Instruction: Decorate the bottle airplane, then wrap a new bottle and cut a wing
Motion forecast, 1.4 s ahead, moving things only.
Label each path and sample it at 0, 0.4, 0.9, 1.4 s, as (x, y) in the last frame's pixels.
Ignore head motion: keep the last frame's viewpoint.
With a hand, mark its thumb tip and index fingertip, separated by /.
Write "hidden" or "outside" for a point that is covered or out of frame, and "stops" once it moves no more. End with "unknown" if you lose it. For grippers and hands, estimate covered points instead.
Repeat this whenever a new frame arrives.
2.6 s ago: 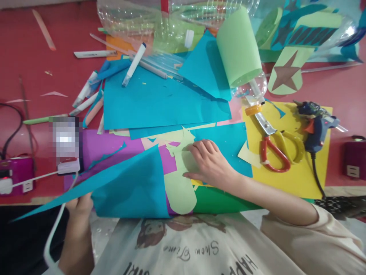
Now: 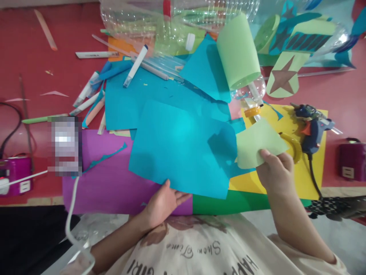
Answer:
light green rounded paper wing: (259, 144) (210, 156) (183, 167) (183, 167)
light green rounded paper wing: (235, 150) (235, 150) (247, 153) (277, 120)
right hand: (258, 149)/(262, 155) (222, 165)/(226, 166) (237, 152)/(245, 147) (266, 137)/(275, 131)

